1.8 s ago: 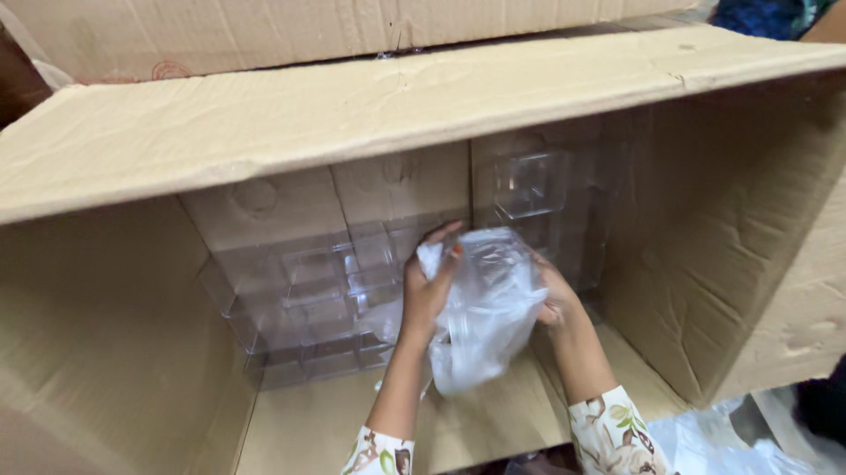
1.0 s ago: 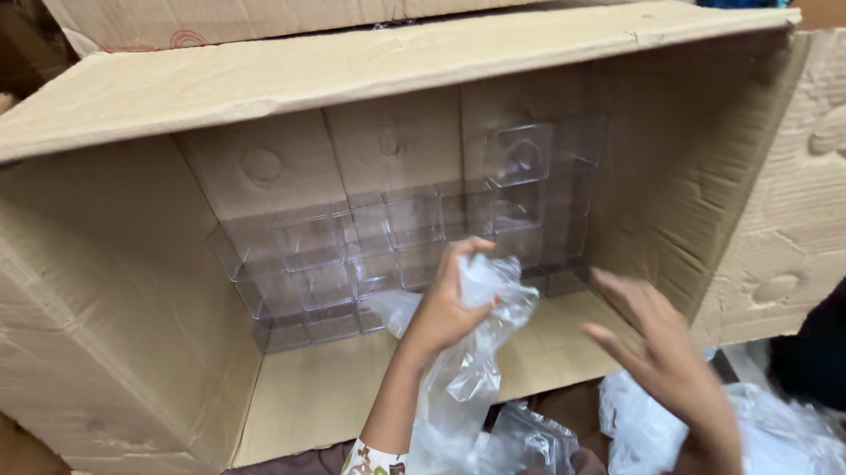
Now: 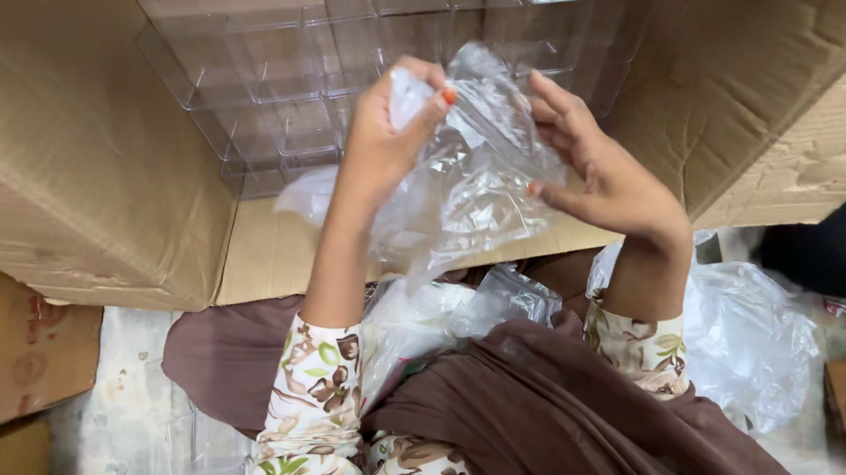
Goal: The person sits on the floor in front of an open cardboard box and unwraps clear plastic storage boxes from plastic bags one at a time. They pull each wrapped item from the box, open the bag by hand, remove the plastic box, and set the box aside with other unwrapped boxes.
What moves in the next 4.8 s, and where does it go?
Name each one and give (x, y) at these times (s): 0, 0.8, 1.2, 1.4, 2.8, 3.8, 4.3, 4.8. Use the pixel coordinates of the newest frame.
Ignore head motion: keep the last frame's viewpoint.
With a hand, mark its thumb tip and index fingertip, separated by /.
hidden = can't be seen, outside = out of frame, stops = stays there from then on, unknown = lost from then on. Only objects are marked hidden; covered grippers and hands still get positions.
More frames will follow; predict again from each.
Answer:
bunch of thin plastic bags: (357, 191) (434, 174) (429, 143) (449, 126) (511, 151) (500, 213) (470, 234) (519, 201)
clear plastic bag: (478, 172) (483, 185) (506, 102) (545, 40) (660, 245) (673, 305) stops
clear plastic box: outside outside outside outside (654, 282) (664, 318) stops
clear plastic bag: hidden hidden hidden hidden hidden (538, 201) (512, 259) (536, 196)
left hand: (446, 102)/(441, 96) (447, 115)/(454, 93) (431, 51)/(447, 52) (495, 9)/(492, 12) (512, 70)/(497, 8) (518, 159)/(515, 143) (461, 143)/(473, 129) (553, 153)/(549, 142)
right hand: (540, 190)/(550, 73) (505, 89)/(483, 87) (631, 33)/(619, 28) outside (673, 238)/(672, 207) (544, 206)/(551, 148) (525, 215)/(545, 206) (562, 146)/(562, 118)

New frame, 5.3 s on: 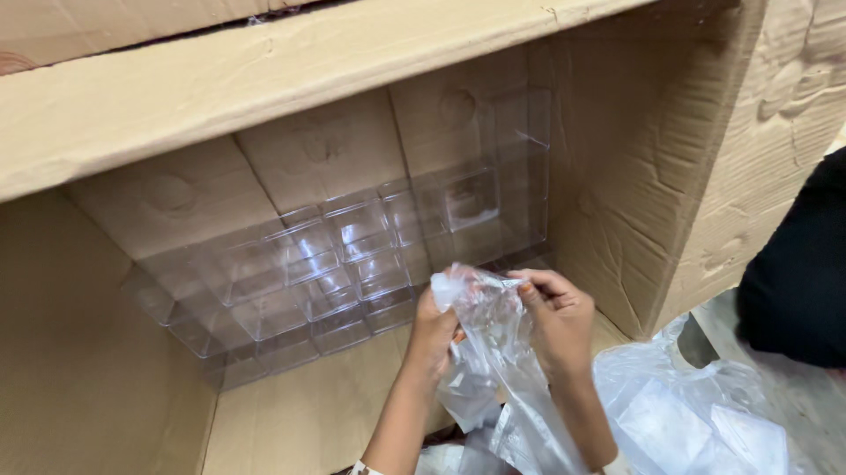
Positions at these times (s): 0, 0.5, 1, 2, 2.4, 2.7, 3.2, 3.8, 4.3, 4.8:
bunch of thin plastic bags: (463, 363) (454, 353) (441, 222) (389, 304) (369, 389) (392, 377) (362, 398) (320, 440) (293, 436) (362, 450)
clear plastic bag: (509, 356) (491, 288) (489, 165) (546, 269) (432, 370) (425, 423) (830, 402) (641, 440) stops
clear plastic box: (518, 123) (518, 123) (515, 119) (560, 266) (432, 383) (568, 399) (825, 430) (650, 446) stops
left hand: (474, 294)/(474, 279) (438, 262)/(451, 261) (471, 105)/(453, 94) (472, 246)/(469, 254) (405, 323)/(411, 318) (397, 308)/(406, 306) (342, 330)/(356, 330) (276, 375)/(291, 365) (260, 377)/(262, 355) (340, 418)/(343, 355)
right hand: (523, 283)/(518, 274) (571, 236)/(553, 243) (524, 102)/(540, 64) (520, 230)/(506, 222) (462, 346)/(439, 334) (455, 427)/(436, 419) (749, 362)/(750, 342) outside outside (362, 394)/(357, 349)

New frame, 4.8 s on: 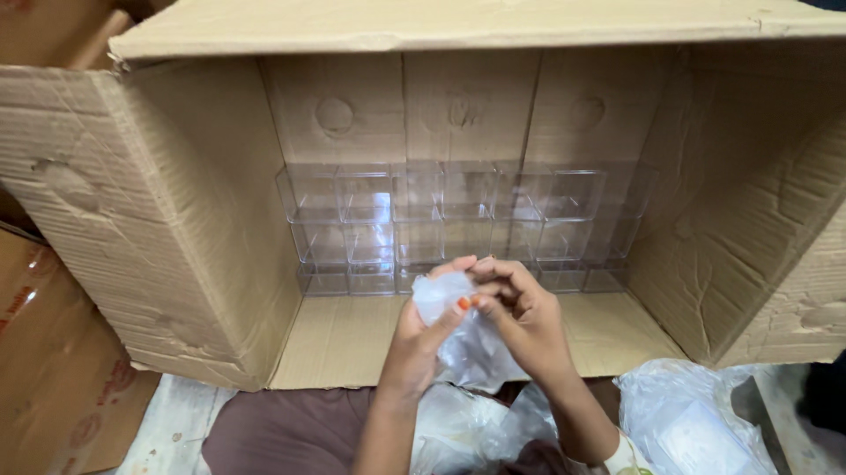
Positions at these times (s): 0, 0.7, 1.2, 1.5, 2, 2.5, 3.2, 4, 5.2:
bunch of thin plastic bags: (465, 340) (446, 305) (409, 323) (401, 321) (385, 345) (390, 359) (349, 274) (332, 247) (415, 312)
clear plastic bag: hidden (479, 289) (448, 312) (447, 303) (455, 320) (418, 292) (321, 223) (334, 241) (555, 350)
clear plastic box: (308, 193) (308, 193) (308, 193) (308, 193) (308, 193) (308, 193) (305, 184) (322, 178) (555, 360)
left hand: (464, 304)/(468, 264) (468, 298)/(457, 287) (430, 292)/(414, 267) (420, 285)/(402, 260) (353, 305)/(362, 269) (328, 287)/(351, 270) (316, 205)/(301, 185) (319, 226)/(321, 216) (414, 245)/(397, 213)
right hand: (475, 299)/(478, 265) (489, 312)/(489, 253) (459, 323)/(455, 281) (459, 318)/(478, 289) (462, 271)/(461, 287) (466, 228)/(454, 231) (323, 176)/(321, 166) (355, 170)/(351, 160) (589, 314)/(580, 324)

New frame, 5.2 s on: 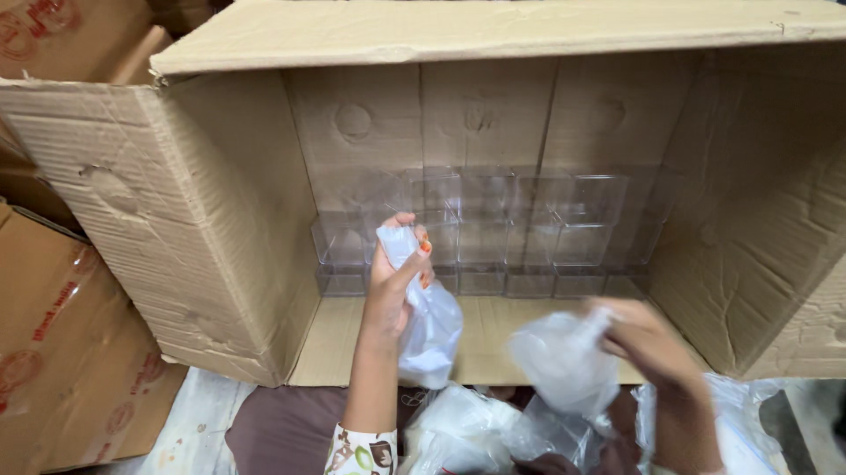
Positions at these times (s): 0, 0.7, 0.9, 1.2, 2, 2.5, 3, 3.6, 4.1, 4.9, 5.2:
bunch of thin plastic bags: (426, 317) (494, 331) (494, 337) (470, 339) (460, 324) (376, 299) (358, 245) (358, 318) (463, 314) (505, 342) (506, 345)
clear plastic bag: (568, 359) (708, 436) (708, 436) (708, 436) (708, 436) hidden hidden hidden hidden hidden hidden
clear plastic box: (568, 369) (717, 454) (717, 454) (717, 454) (717, 454) hidden hidden hidden hidden hidden hidden
clear plastic bag: hidden hidden (509, 298) (506, 306) (474, 326) (393, 273) (362, 230) (455, 311) (694, 441) (704, 443) (704, 443)
clear plastic box: (381, 201) (381, 201) (381, 201) (381, 201) (381, 201) (381, 201) (372, 202) (454, 320) (702, 471) (710, 451) (710, 451)
left hand: (426, 250)/(410, 219) (503, 296)/(504, 249) (506, 300)/(504, 261) (488, 290)/(481, 279) (466, 289)/(470, 282) (347, 233)/(343, 229) (367, 186)/(367, 195) (408, 249)/(411, 248) (446, 282)/(438, 243) (506, 309)/(502, 275) (498, 300)/(505, 282)
right hand: (605, 324)/(596, 334) (585, 334)/(606, 283) (515, 287)/(517, 249) (548, 286)/(540, 251) (476, 279)/(471, 263) (430, 232)/(429, 225) (393, 202)/(394, 206) (460, 295)/(457, 301) (726, 426)/(718, 402) (511, 294)/(510, 263) (500, 320)/(525, 280)

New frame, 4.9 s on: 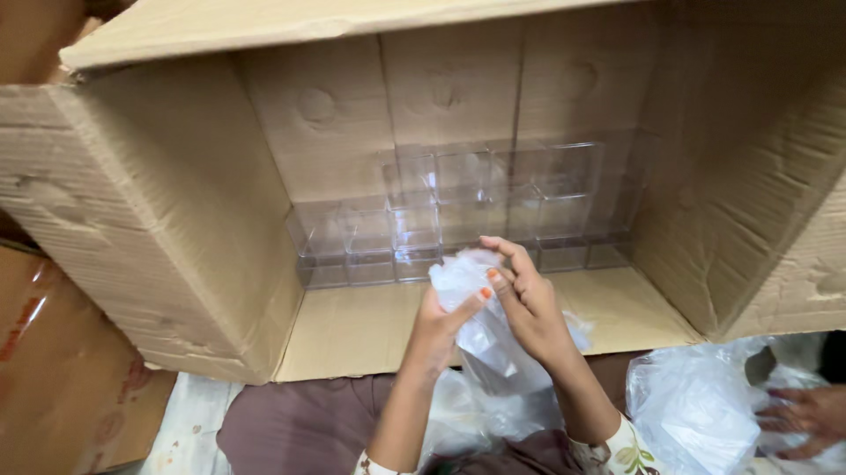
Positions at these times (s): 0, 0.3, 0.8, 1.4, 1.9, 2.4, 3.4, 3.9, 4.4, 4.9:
bunch of thin plastic bags: (486, 323) (488, 326) (463, 331) (485, 332) (436, 322) (446, 346) (400, 259) (428, 273) (472, 289) (388, 297)
clear plastic bag: hidden (481, 273) (491, 297) (496, 317) (466, 308) (457, 244) (398, 229) (456, 309) (689, 398) (713, 399)
clear plastic box: (411, 177) (411, 177) (411, 177) (411, 177) (411, 177) (411, 177) (394, 208) (451, 350) (689, 432) hidden
clear plastic bag: hidden hidden hidden hidden hidden hidden hidden hidden (451, 383) (483, 381)
left hand: (485, 291)/(480, 255) (476, 281)/(484, 262) (468, 287)/(460, 280) (495, 297)/(485, 284) (427, 291)/(425, 260) (390, 262)/(406, 254) (376, 187)/(375, 184) (437, 215)/(437, 209) (457, 247)/(460, 228) (485, 283)/(483, 260)
right hand: (489, 275)/(486, 243) (478, 303)/(501, 260) (529, 286)/(525, 250) (509, 283)/(496, 257) (496, 265)/(496, 268) (482, 239)/(471, 231) (408, 187)/(401, 174) (504, 283)/(487, 279) (687, 368)/(697, 354) (495, 321)/(512, 255)

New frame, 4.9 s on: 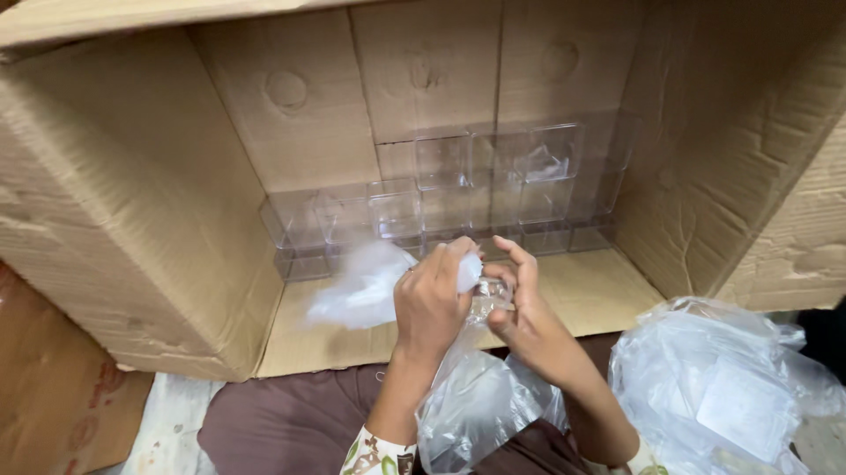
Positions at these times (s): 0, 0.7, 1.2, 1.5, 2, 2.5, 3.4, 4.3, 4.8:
bunch of thin plastic bags: (370, 288) (396, 308) (444, 324) (427, 296) (434, 263) (405, 250) (457, 295) (444, 318) (432, 322)
clear plastic bag: (469, 369) (446, 332) (461, 274) (433, 220) (415, 200) (477, 233) (683, 395) (705, 392) (705, 392)
clear plastic box: (444, 160) (444, 160) (444, 160) (444, 160) (426, 166) (479, 218) (697, 411) (720, 406) (720, 406)
left hand: (469, 270)/(466, 247) (363, 262)/(360, 240) (427, 269)/(440, 257) (410, 201)/(408, 196) (393, 157)/(389, 151) (436, 200)/(443, 200) (460, 238)/(462, 221) (465, 279)/(447, 247) (418, 274)/(409, 241)
right hand: (480, 308)/(495, 241) (479, 261)/(474, 274) (490, 237)/(480, 233) (485, 182)/(486, 175) (454, 164)/(451, 145) (473, 214)/(462, 203) (666, 349)/(692, 337) (536, 305)/(537, 253) (513, 264)/(503, 273)

